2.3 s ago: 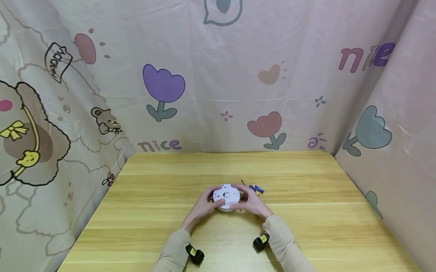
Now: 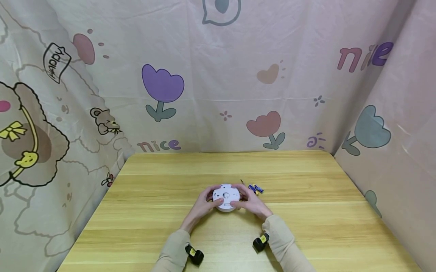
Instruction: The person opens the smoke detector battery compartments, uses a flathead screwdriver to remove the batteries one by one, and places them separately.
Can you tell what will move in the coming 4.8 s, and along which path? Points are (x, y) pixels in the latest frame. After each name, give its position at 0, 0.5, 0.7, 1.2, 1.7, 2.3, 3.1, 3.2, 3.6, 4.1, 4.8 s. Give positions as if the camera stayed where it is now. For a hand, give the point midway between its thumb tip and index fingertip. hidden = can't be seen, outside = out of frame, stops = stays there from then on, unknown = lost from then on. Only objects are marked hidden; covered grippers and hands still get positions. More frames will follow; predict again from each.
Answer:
left hand: (217, 195) (217, 196) (217, 196) (216, 196) (215, 194) (212, 194) (214, 192) (213, 190) (211, 189) (212, 197) (212, 203)

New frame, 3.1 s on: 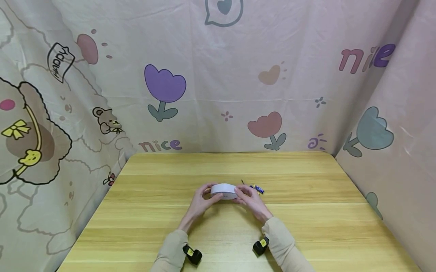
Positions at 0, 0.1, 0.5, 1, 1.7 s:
white round smoke detector: (223, 191) (224, 191) (225, 191) (224, 197) (225, 202)
left hand: (215, 192) (214, 190) (212, 189) (213, 197) (213, 202)
right hand: (230, 192) (230, 191) (230, 194) (230, 197) (228, 203)

